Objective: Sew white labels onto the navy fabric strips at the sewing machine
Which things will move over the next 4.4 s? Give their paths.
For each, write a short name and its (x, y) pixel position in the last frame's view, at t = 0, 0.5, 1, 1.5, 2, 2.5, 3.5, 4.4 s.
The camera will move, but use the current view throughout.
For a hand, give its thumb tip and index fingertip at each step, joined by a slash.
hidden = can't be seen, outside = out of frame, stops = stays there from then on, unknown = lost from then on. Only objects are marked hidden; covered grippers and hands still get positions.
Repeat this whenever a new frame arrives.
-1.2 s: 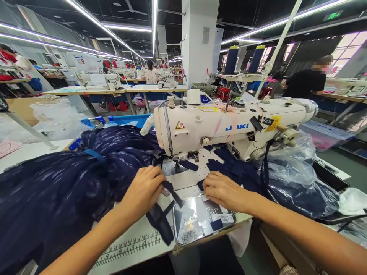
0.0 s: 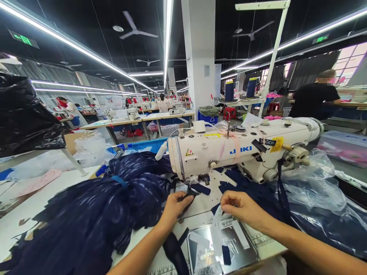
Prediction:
navy fabric strip: (173, 244) (172, 243) (175, 250) (172, 249) (170, 247) (166, 255) stops
white label: (217, 220) (190, 203) (190, 205) (191, 200) (192, 197) (190, 201) (188, 200) hidden
left hand: (196, 195)/(189, 204) (193, 198)/(190, 208) (195, 202)/(191, 206) (187, 193)/(189, 198) (193, 203)/(190, 208) (186, 208)/(183, 213) (188, 207)/(187, 212) (189, 209)/(189, 214)
right hand: (220, 208)/(223, 211) (192, 195)/(195, 198) (191, 198)/(194, 201) (219, 168)/(215, 166) (220, 177)/(219, 180) (201, 202)/(199, 201) (195, 199)/(195, 205) (201, 202)/(195, 202)

